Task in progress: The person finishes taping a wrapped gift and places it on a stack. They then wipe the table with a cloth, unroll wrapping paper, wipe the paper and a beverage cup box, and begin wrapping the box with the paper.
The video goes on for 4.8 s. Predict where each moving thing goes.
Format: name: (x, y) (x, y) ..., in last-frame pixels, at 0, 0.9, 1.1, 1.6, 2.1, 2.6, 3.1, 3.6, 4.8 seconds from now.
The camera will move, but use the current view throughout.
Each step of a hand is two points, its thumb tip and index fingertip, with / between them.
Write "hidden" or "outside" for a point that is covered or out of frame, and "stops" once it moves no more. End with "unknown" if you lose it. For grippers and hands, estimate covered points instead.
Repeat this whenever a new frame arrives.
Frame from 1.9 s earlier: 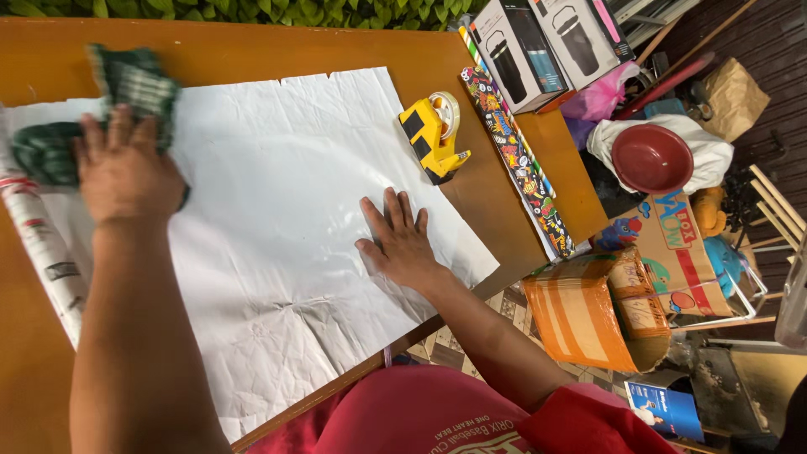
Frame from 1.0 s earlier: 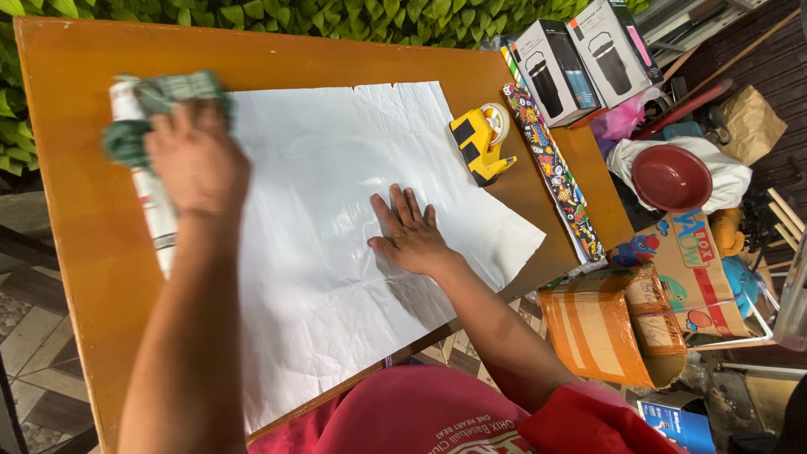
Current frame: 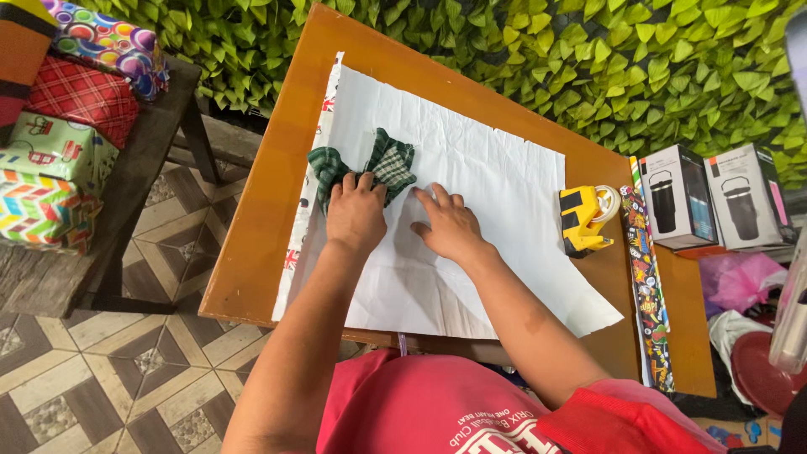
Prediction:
green plaid cloth: (363, 172) (294, 108) (407, 130) (312, 86) (440, 174) (353, 116) (376, 176) (444, 221) (392, 174)
white wrapping paper with flag print: (435, 214) (412, 202) (435, 206) (404, 201) (432, 201) (413, 209) (410, 208) (411, 197) (402, 191)
left hand: (374, 205)/(379, 192) (324, 134)/(326, 114) (408, 168)/(417, 148) (324, 112)/(324, 97) (453, 182)/(459, 169) (372, 140)/(369, 129) (387, 193)/(386, 179) (450, 234)/(455, 218) (400, 184)/(396, 171)
right hand: (415, 230)/(417, 189) (409, 225)/(418, 189) (411, 219)/(421, 188) (411, 222)/(420, 190) (419, 225)/(427, 200) (442, 234)/(445, 201) (465, 245)/(474, 215) (462, 246)/(477, 219) (485, 255)/(495, 235)

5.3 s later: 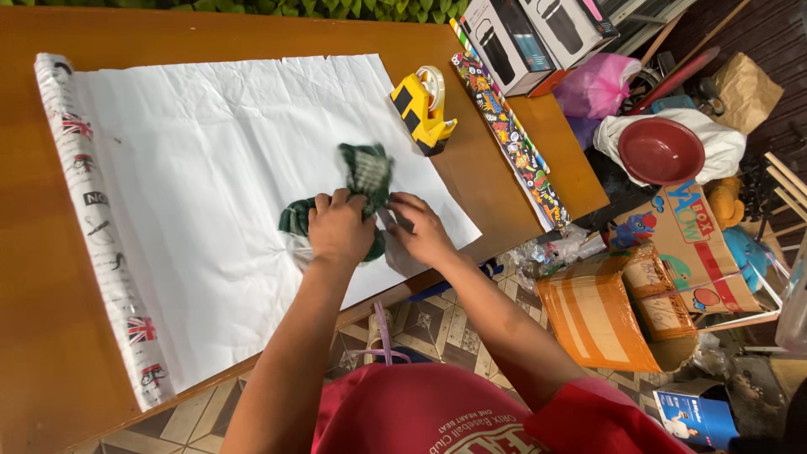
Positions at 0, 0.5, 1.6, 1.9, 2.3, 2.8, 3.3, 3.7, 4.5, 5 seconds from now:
yellow tape dispenser: (422, 111) (423, 116) (450, 85) (450, 85) (450, 85) (450, 85) (450, 85) (450, 85) (450, 85) (451, 93)
pink beverage cup box: (565, 23) (565, 23) (565, 23) (565, 23) (565, 23) (565, 23) (563, 28) (574, 26) (539, 46) (279, 109)
left hand: (369, 209)/(358, 192) (448, 202)/(418, 170) (455, 163)/(456, 146) (489, 137)/(492, 118) (549, 134)/(550, 110) (545, 132)/(546, 109) (565, 120)/(567, 94) (562, 116)/(564, 90) (583, 69)/(535, 27) (342, 148)/(283, 120)
right hand: (393, 227)/(389, 205) (436, 162)/(452, 129) (565, 92)/(605, 71) (574, 79)/(624, 53) (569, 87)/(595, 65) (549, 92)/(580, 71) (576, 62)/(618, 37) (586, 53)/(642, 26) (567, 108)/(623, 71) (450, 131)/(463, 108)

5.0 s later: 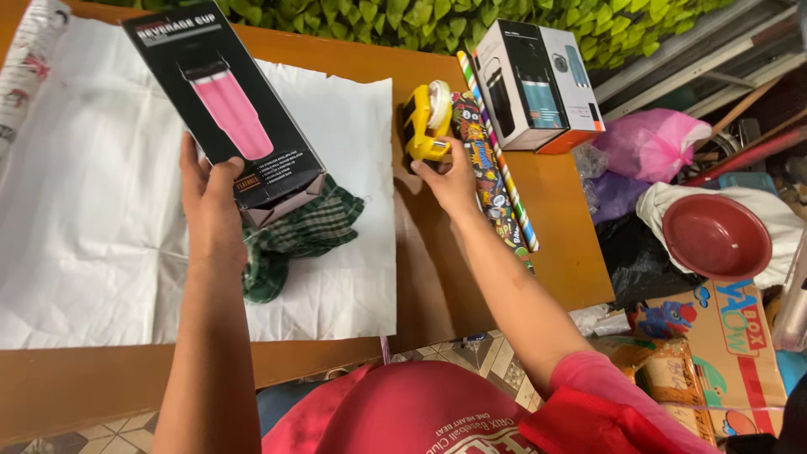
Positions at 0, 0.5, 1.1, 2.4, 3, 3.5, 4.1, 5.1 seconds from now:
green plaid cloth: (293, 235) (293, 235) (294, 227) (168, 208) (155, 203) (152, 180) (178, 157) (170, 167)
yellow tape dispenser: (427, 125) (358, 115) (404, 139) stops
pink beverage cup box: (230, 111) (225, 146) (193, 174) (220, 206) (213, 216) (214, 208) (219, 209) (195, 211)
left hand: (239, 162)/(195, 122) (196, 195)/(169, 165) (115, 217)/(123, 175) (196, 295)/(73, 243) (197, 295)/(81, 241) (193, 292)/(78, 240) (185, 295)/(77, 239) (176, 292)/(60, 234)
right hand: (418, 164)/(440, 142) (368, 157)/(382, 137) (302, 275)/(283, 230) (159, 252)/(145, 217) (162, 253)/(141, 221) (160, 237)/(142, 204) (171, 201)/(165, 167) (173, 234)/(152, 196)

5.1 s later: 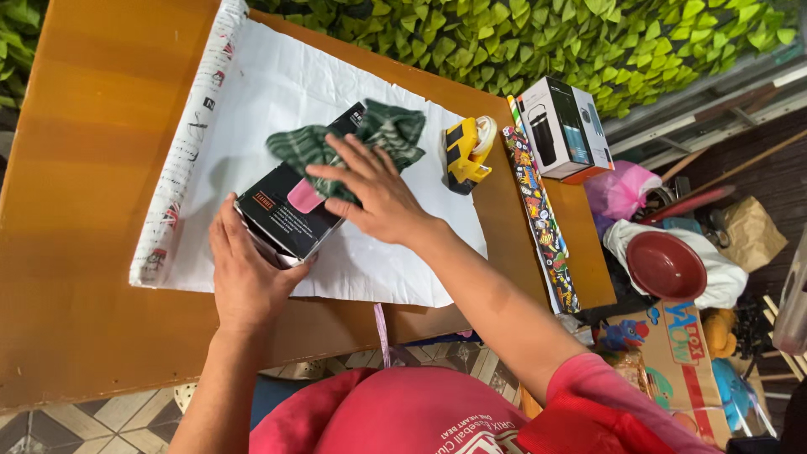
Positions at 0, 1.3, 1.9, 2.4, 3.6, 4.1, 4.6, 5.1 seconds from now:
green plaid cloth: (348, 149) (318, 160) (363, 138) (327, 157) (341, 144) (331, 146) (303, 146) (331, 137)
pink beverage cup box: (309, 189) (316, 185) (315, 188) (319, 178) (318, 179) (321, 185) (326, 183) (325, 192)
left hand: (307, 262)/(228, 196) (309, 268)/(232, 199) (304, 267)/(231, 198) (308, 259)/(237, 195) (313, 263)/(241, 195) stops
right hand: (324, 208)/(309, 171) (309, 228)/(293, 192) (322, 182)/(318, 147) (295, 216)/(286, 178) (300, 203)/(291, 162) (307, 221)/(293, 181) (281, 218)/(264, 177) (297, 193)/(288, 153)

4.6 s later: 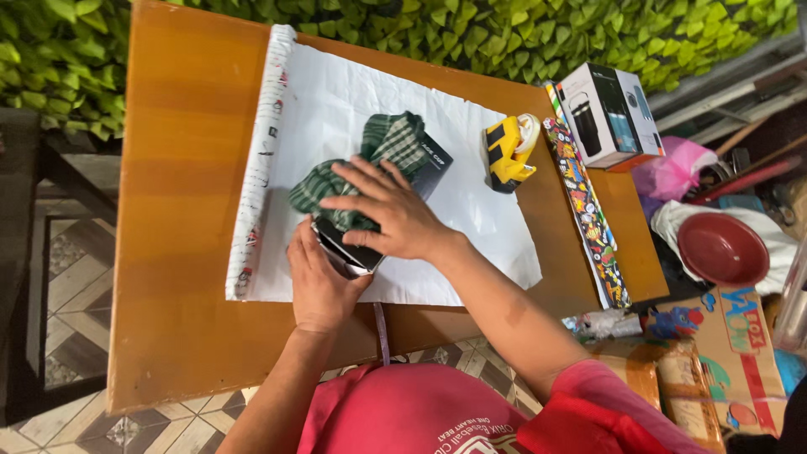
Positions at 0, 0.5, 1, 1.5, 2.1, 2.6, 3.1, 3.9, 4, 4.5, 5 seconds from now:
green plaid cloth: (362, 173) (387, 162) (413, 165) (419, 148) (418, 206) (419, 166) (418, 152) (421, 196) (421, 182) (422, 189) (419, 145)
pink beverage cup box: (381, 204) (381, 213) (381, 211) (385, 208) (375, 176) stops
left hand: (370, 274)/(307, 217) (370, 276)/(309, 220) (372, 279)/(311, 222) (384, 269)/(319, 223) (367, 221)/(330, 180) stops
right hand: (344, 240)/(327, 202) (357, 216)/(347, 179) (372, 195)/(369, 163) (425, 161)/(426, 140) (428, 229)/(407, 208) (426, 187)/(403, 176) (426, 179)/(405, 170) (427, 217)/(408, 200) (429, 201)/(408, 187) (427, 203)/(403, 191) (426, 153)/(396, 152)

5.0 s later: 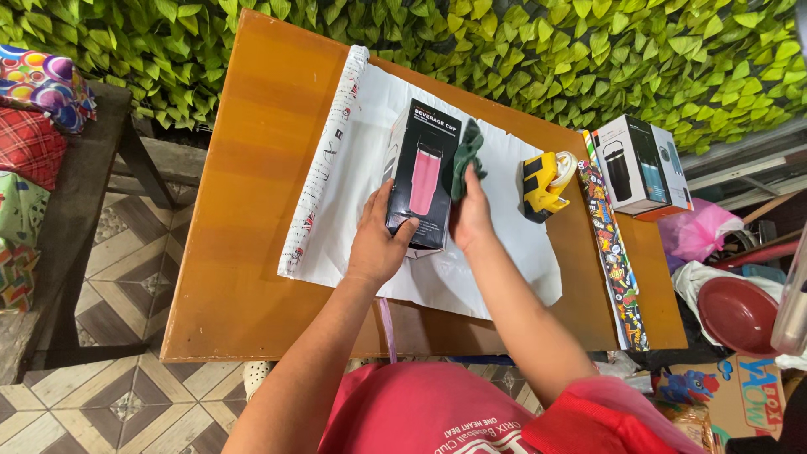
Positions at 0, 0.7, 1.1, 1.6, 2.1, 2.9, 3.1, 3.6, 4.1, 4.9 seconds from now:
green plaid cloth: (467, 158) (465, 149) (462, 187) (457, 232) (490, 194) (340, 178) (341, 171) (352, 180) (364, 165) (354, 192)
pink beverage cup box: (422, 177) (419, 178) (422, 175) (424, 174) (413, 176) (406, 166) (406, 165) (409, 178) (416, 180) (404, 178)
left hand: (415, 222)/(387, 179) (413, 223)/(386, 179) (414, 225)/(386, 180) (415, 225)/(387, 181) (411, 219)/(378, 177) (371, 202)/(361, 174) (377, 205)/(367, 178) (383, 214)/(375, 188) (392, 179)/(369, 154) (385, 202)/(371, 175)
right hand: (472, 165)/(443, 162) (474, 155)/(446, 149) (468, 193)/(443, 185) (454, 243)/(449, 222) (516, 182)/(520, 175) (411, 209)/(416, 175) (412, 210)/(417, 176) (405, 203)/(425, 178) (404, 205)/(422, 169) (399, 238)/(415, 177)

